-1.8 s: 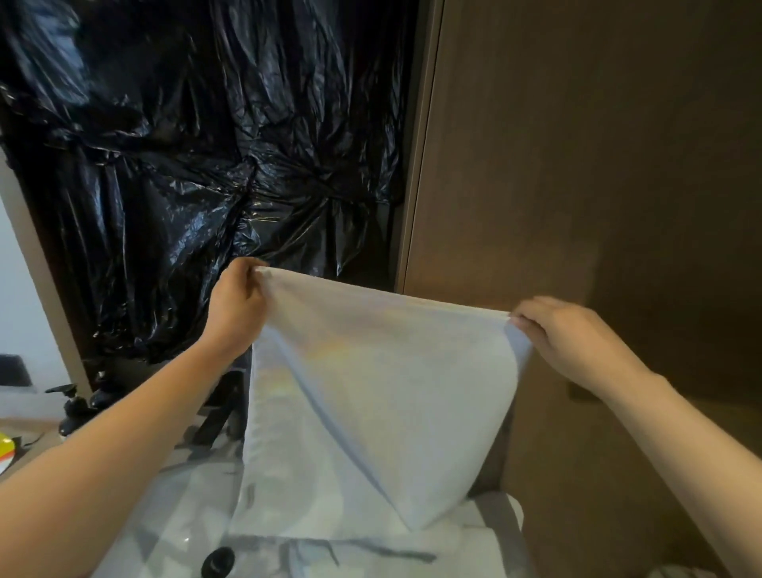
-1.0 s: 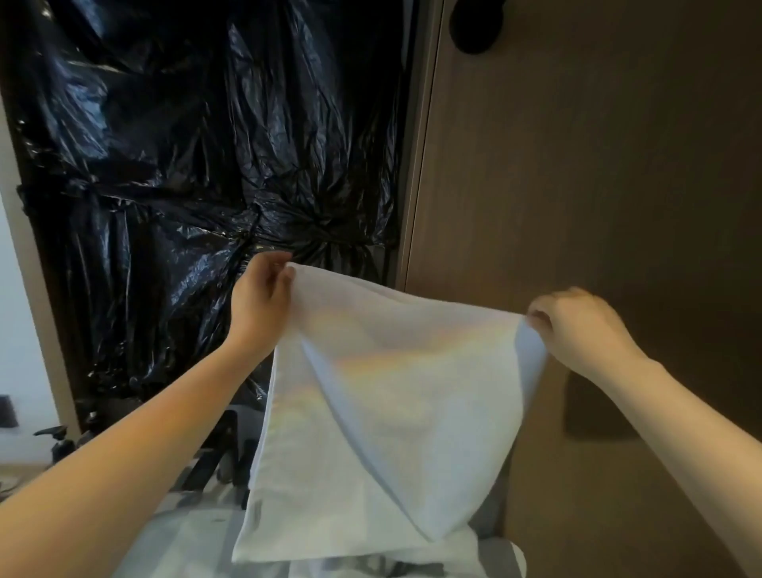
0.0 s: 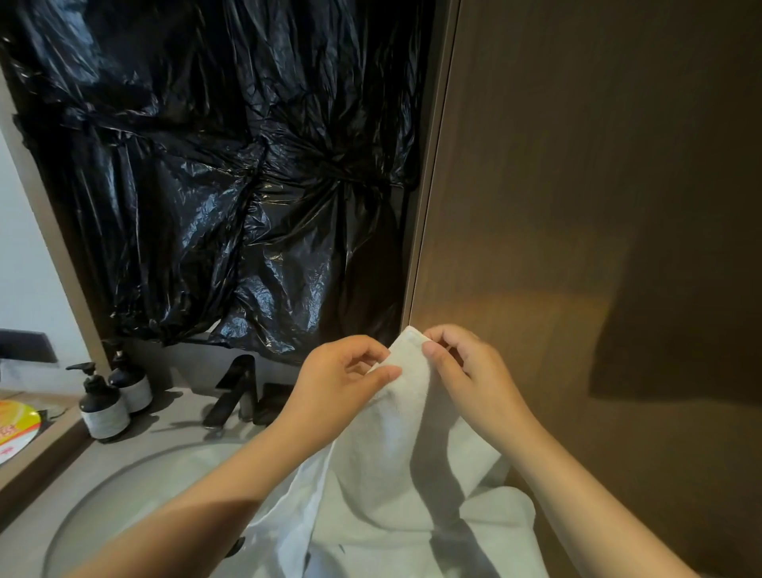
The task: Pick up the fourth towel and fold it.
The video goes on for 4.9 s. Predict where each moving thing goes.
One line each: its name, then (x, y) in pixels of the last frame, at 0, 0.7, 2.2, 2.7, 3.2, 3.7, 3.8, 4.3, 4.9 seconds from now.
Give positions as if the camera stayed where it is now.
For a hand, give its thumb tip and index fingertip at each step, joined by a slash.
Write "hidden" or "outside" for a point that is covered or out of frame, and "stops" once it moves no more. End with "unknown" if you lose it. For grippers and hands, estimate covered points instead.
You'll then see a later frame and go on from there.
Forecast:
white towel: (393, 453) (403, 430) (434, 412) (405, 489) (406, 505) (401, 504) (402, 503) (418, 474) (412, 478)
left hand: (397, 367)/(392, 363) (386, 360)/(383, 372) (340, 296)/(329, 311) (399, 391)/(397, 399) (386, 461)/(379, 434) (386, 451)/(386, 451) (393, 452)/(389, 447) (347, 481)/(346, 457) (328, 513)/(322, 522)
right hand: (424, 341)/(414, 349) (448, 295)/(440, 306) (601, 282)/(585, 312) (448, 407)/(446, 382) (440, 420)/(438, 435) (417, 421)/(409, 418) (422, 416)/(416, 423) (472, 378)/(465, 382) (485, 367)/(475, 374)

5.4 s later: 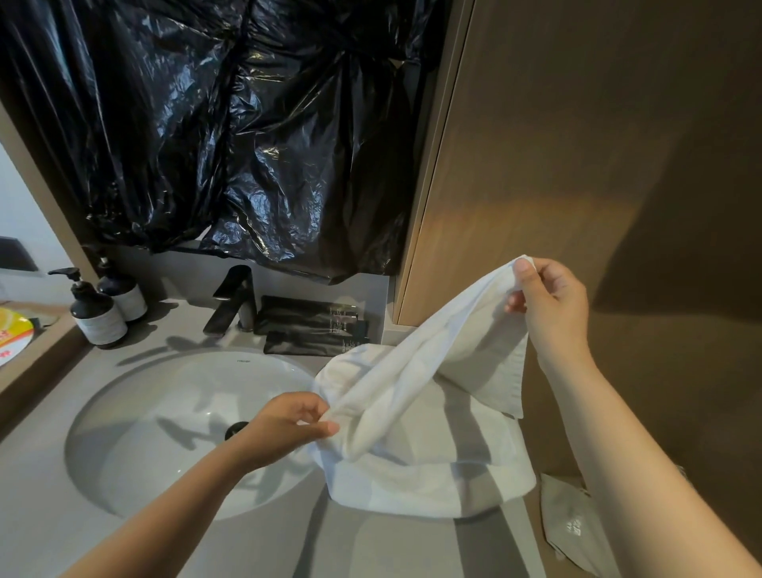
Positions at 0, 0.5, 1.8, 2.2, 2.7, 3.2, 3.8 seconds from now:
white towel: (423, 375) (424, 367) (423, 369) (426, 361) (455, 288) (450, 270) (457, 281)
left hand: (336, 427)/(328, 428) (322, 395)/(304, 406) (310, 415)/(306, 383) (290, 364)/(285, 377) (288, 173)/(284, 167) (289, 88)/(288, 106) (283, 80)/(286, 92)
right hand: (522, 260)/(513, 273) (529, 247)/(518, 257) (530, 242)/(521, 253) (536, 231)/(527, 240) (648, 112)/(626, 140) (676, 109)/(660, 132) (703, 146)/(668, 177)

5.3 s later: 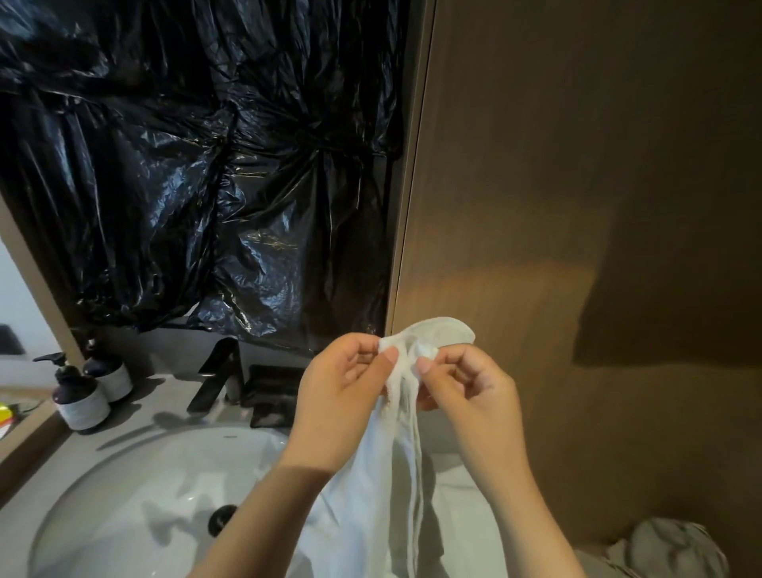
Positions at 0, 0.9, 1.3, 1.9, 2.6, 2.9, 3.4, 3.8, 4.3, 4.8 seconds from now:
white towel: (387, 453) (375, 481) (372, 479) (364, 481) (380, 467) (387, 460) (399, 400) (399, 398) (389, 410) (374, 435)
left hand: (391, 352)/(396, 354) (376, 375)/(390, 381) (374, 373)/(386, 376) (384, 402)/(383, 385) (338, 373)/(339, 366) (331, 358)/(335, 352) (323, 280)/(324, 273) (327, 280)/(330, 270) (359, 291)/(365, 284) (395, 311)/(403, 301)
right hand: (420, 360)/(418, 367) (408, 386)/(402, 392) (409, 377)/(407, 389) (399, 377)/(399, 386) (446, 412)/(450, 420) (475, 377)/(479, 377) (495, 280)/(505, 263) (499, 287)/(504, 291) (506, 322)/(506, 314) (434, 318)/(429, 291)

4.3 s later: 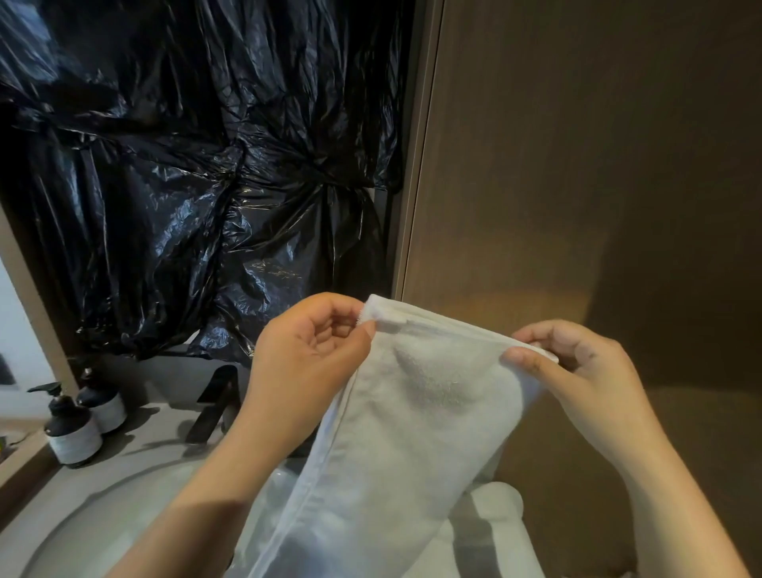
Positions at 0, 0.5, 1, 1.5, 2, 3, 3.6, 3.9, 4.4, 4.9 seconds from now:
white towel: (399, 441) (386, 467) (409, 490) (447, 495) outside outside outside stops
left hand: (369, 324)/(375, 317) (403, 343)/(412, 334) (406, 384)/(406, 374) (384, 493)/(375, 489) (411, 519)/(400, 525) outside outside outside outside outside
right hand: (508, 352)/(508, 344) (441, 350)/(435, 323) (425, 343)/(424, 353) (490, 356)/(482, 365) (563, 483)/(562, 526) outside/(457, 575) outside/(385, 569) outside outside outside

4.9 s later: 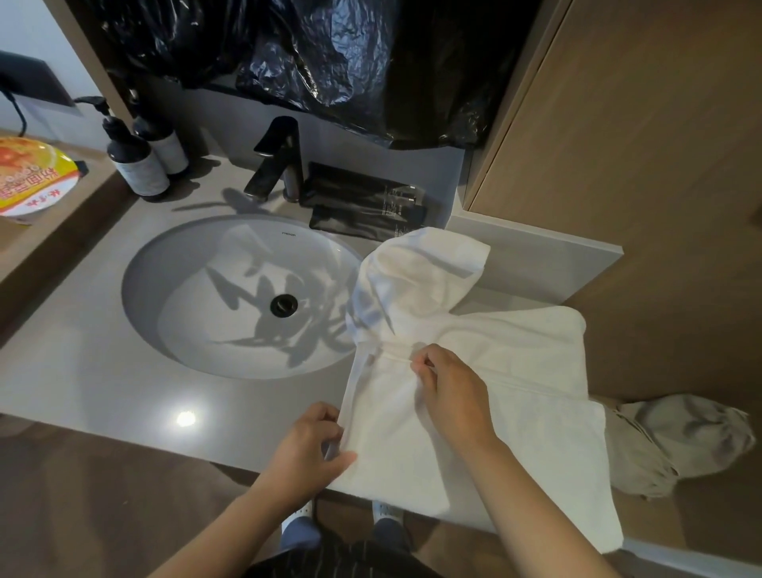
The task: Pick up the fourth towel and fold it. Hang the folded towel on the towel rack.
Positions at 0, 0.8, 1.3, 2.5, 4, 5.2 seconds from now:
white towel: (474, 437) (473, 439) (483, 426) (535, 284) (643, 302) hidden
left hand: (359, 454)/(348, 456) (352, 408)/(339, 422) (409, 373)/(384, 389) (545, 144)/(516, 177) (617, 145)/(572, 154) unknown
right hand: (422, 362)/(420, 371) (417, 385)/(412, 385) (484, 350)/(476, 346) (618, 222)/(607, 193) outside unknown

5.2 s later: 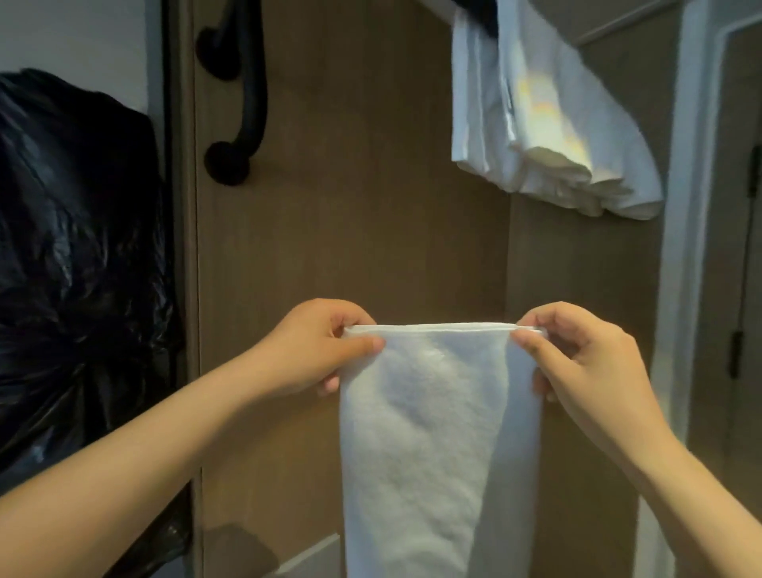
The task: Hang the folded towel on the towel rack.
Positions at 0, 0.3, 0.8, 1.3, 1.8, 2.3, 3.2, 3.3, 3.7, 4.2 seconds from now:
white towel: (438, 465) (515, 429) (512, 339) (414, 206) (408, 153) (394, 133) (364, 154) (368, 151) (370, 138) (378, 128)
left hand: (378, 337)/(376, 346) (432, 303)/(432, 308) (425, 184)/(431, 184) outside outside outside outside outside outside outside
right hand: (513, 329)/(516, 335) (591, 293)/(599, 304) (599, 198)/(616, 187) (508, 34)/(522, 4) outside outside outside outside outside outside/(504, 15)

